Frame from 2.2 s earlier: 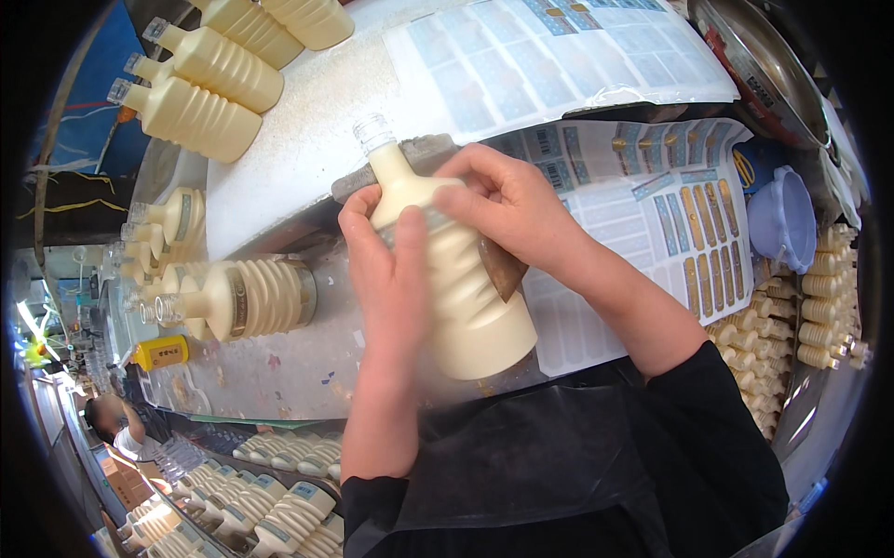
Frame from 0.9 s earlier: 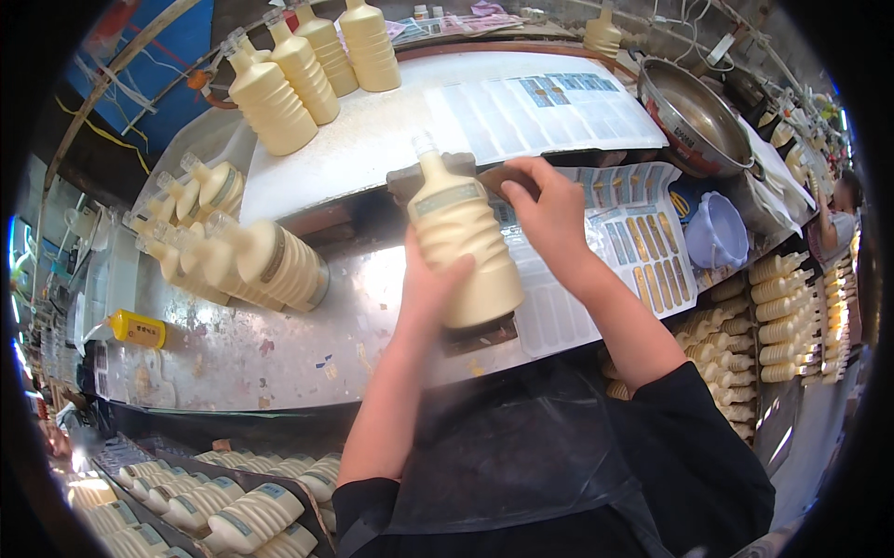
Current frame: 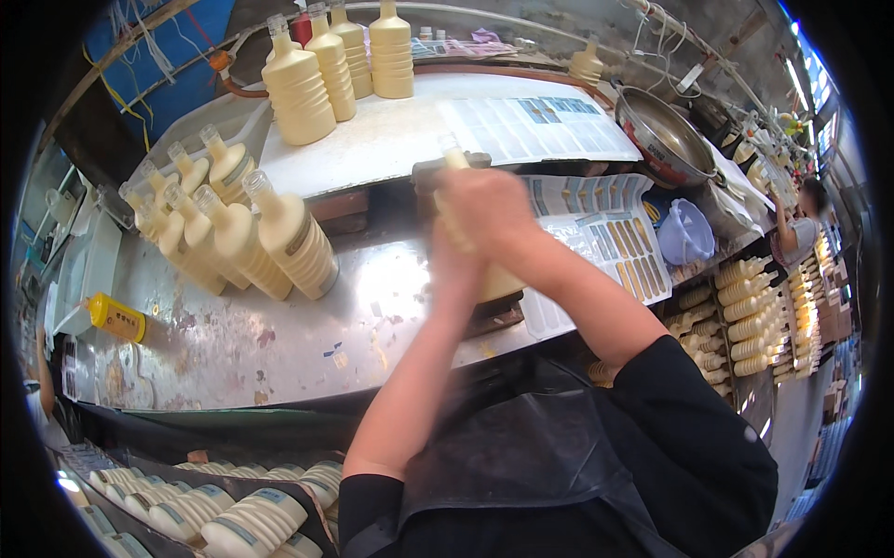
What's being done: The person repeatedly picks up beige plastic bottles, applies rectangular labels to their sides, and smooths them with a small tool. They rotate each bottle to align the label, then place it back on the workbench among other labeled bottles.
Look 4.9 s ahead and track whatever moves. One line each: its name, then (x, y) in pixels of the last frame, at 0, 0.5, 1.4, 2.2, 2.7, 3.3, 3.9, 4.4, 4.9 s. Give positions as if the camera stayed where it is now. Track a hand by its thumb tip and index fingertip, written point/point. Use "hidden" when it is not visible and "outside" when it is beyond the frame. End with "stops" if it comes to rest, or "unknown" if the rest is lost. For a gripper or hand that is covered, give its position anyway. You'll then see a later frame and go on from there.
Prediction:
brown flat scraper: (501, 191) (496, 197) (501, 181) (550, 185) (561, 147) hidden hidden hidden (532, 315)
blue rectangular label: hidden hidden hidden hidden hidden (578, 144) (494, 283) (484, 276) (481, 277)
left hand: (500, 231)/(464, 208) (479, 247)/(435, 195) (472, 257)/(414, 215) (466, 275)/(413, 233) (461, 277)/(411, 234) (463, 265)/(413, 229) (467, 290)/(428, 262) (472, 273)/(431, 255) (479, 285)/(432, 259)
right hand: (450, 199)/(453, 195) (500, 183)/(502, 175) (515, 174)/(513, 163) (542, 145)/(531, 142) (561, 120)/(555, 118) (584, 170)/(582, 153) (527, 276)/(517, 271) (529, 291)/(515, 283) (497, 277)/(508, 244)

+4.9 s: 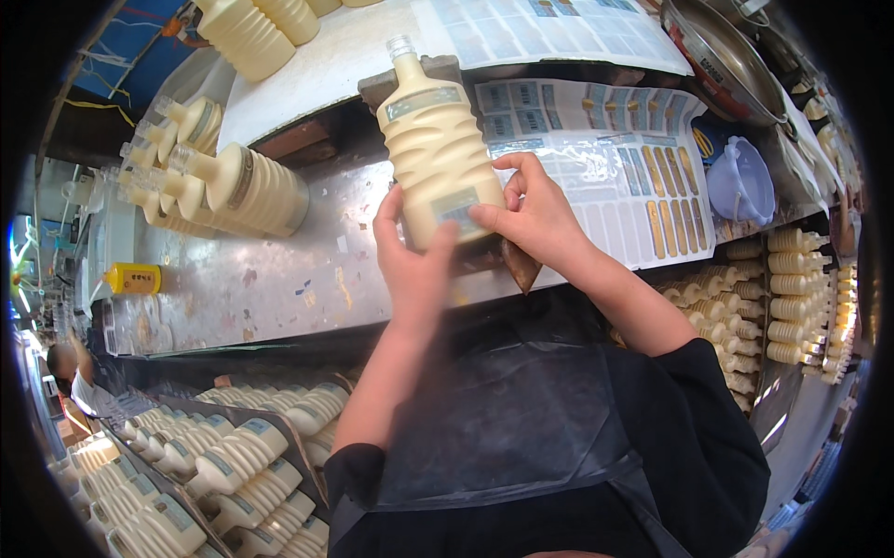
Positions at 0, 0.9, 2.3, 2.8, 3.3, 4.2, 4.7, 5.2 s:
brown flat scraper: (520, 261) (524, 266) (523, 266) (528, 263) (522, 264) (528, 244) (465, 204) (475, 199)
right hand: (475, 211)/(500, 167) (478, 212)/(495, 170) (474, 214)/(496, 171) (482, 204)/(493, 172) (477, 212)/(494, 169) (498, 183)/(499, 161) (489, 212)/(468, 195) (493, 202)/(495, 166)

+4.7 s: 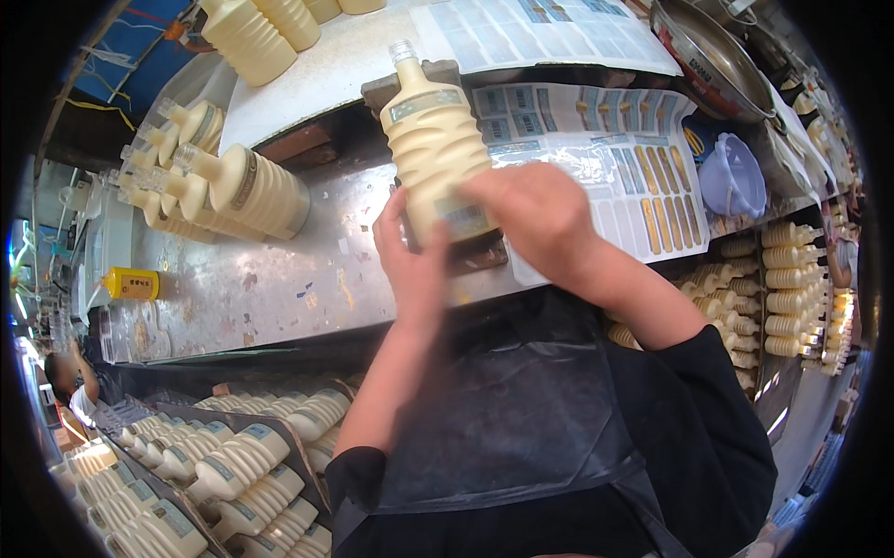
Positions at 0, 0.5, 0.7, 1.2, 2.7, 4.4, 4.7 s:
brown flat scraper: (468, 199) (477, 197) (499, 184) (462, 214) (480, 194) (458, 255) (548, 274)
left hand: (443, 222)/(402, 192) (439, 203)/(393, 178) (439, 202)/(393, 178) (420, 199)/(399, 182) (458, 205)/(400, 189) (445, 236)/(413, 206) (444, 236)/(396, 196)
right hand: (492, 208)/(472, 191) (494, 199)/(496, 165) (512, 186)/(513, 153) (494, 229)/(485, 220) (505, 190)/(494, 165) (489, 259)/(481, 250) (488, 264)/(481, 248)

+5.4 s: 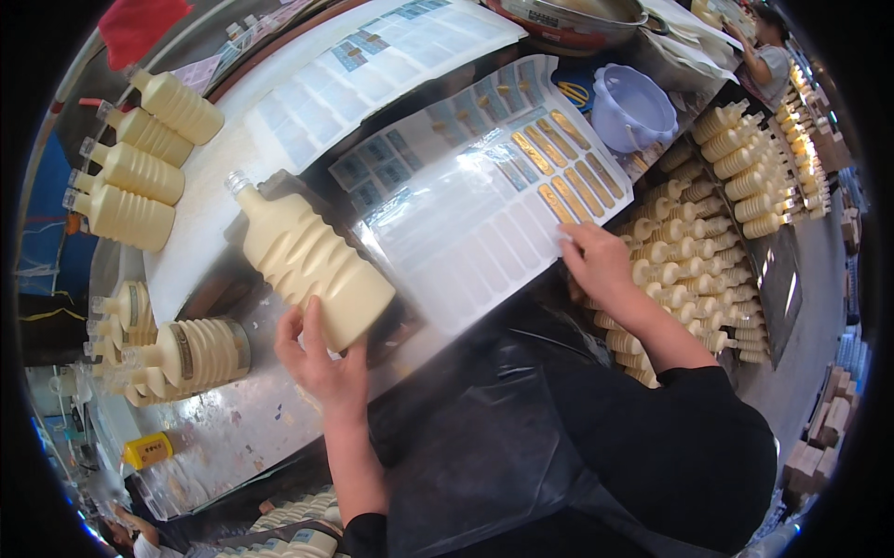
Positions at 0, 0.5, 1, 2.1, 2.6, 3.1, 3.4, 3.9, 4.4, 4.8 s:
brown flat scraper: (574, 283) (577, 281) (579, 279) (559, 62) (499, 91) (398, 156) (364, 241) (368, 250) stops
gold strip label: (557, 206) (558, 207) (544, 238) (503, 18) (413, 61) (290, 154) (281, 222) (286, 230) stops
left hand: (354, 326)/(313, 297) (364, 326)/(320, 296) (456, 305)/(440, 280) (356, 299)/(319, 278) (379, 329)/(329, 316) (269, 292)/(256, 269) (242, 249)/(263, 239) (254, 255)/(267, 242) (265, 241)/(259, 238) (266, 248)/(263, 240)
right hand: (566, 243)/(563, 232) (584, 237)/(575, 226) (547, 241)/(552, 247) (534, 19)/(528, 24) (587, 5)/(597, 5) (297, 133)/(321, 152) (300, 203)/(326, 223) (306, 215)/(320, 212) (302, 211)/(309, 201) (300, 219)/(307, 203)

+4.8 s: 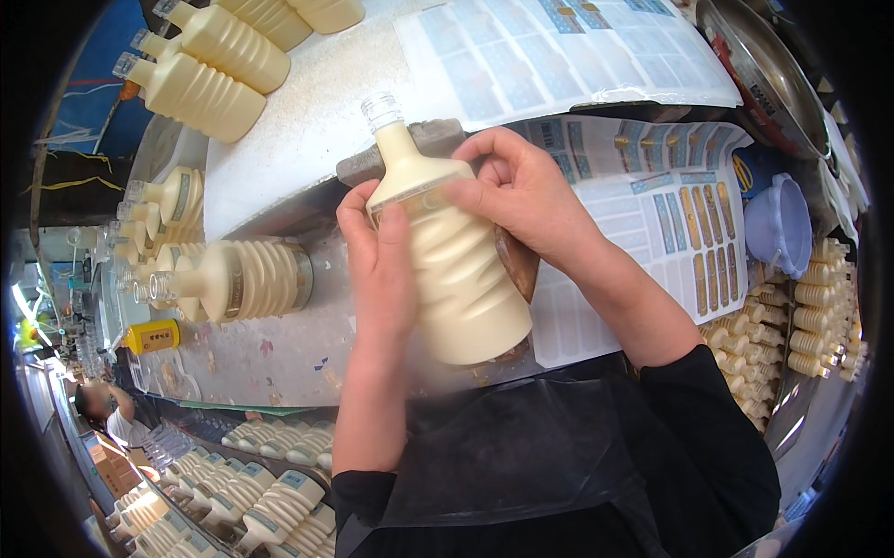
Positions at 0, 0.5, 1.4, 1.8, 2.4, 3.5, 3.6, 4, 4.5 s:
brown flat scraper: (518, 261) (535, 249) (528, 257) (528, 258) (524, 263) stops
left hand: (388, 204)/(380, 185) (384, 204)/(352, 180) (399, 195)/(383, 177) (401, 197)/(385, 177) stops
right hand: (448, 187)/(459, 166) (461, 169)/(457, 162) (466, 171)/(454, 163) (456, 177)/(456, 164) (453, 186)/(463, 166) stops

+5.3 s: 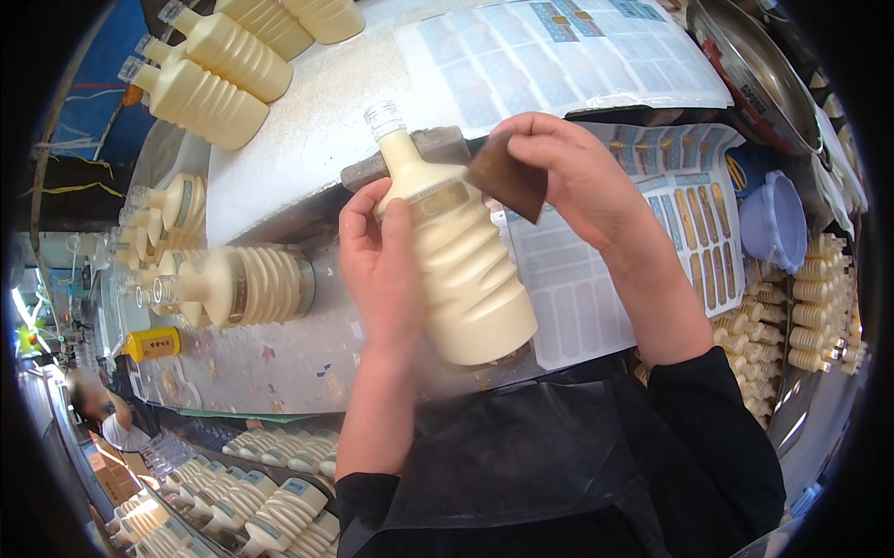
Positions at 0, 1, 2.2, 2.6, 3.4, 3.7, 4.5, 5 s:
brown flat scraper: (507, 177) (516, 249) (483, 257) (489, 253) (502, 250) (528, 244) (515, 263) (520, 263)
left hand: (396, 201)/(388, 184) (385, 207)/(386, 183) (394, 209)/(395, 190) (379, 219)/(395, 191) (409, 209)/(405, 197) (368, 216)/(398, 192) (387, 209)/(408, 191) (405, 212)/(403, 194)
right hand: (512, 136)/(486, 134) (449, 176)/(453, 173) (422, 202)/(465, 166) (428, 200)/(467, 168) (436, 199)/(477, 170) (470, 161)/(464, 158) (443, 203)/(472, 171) (451, 204)/(469, 167)

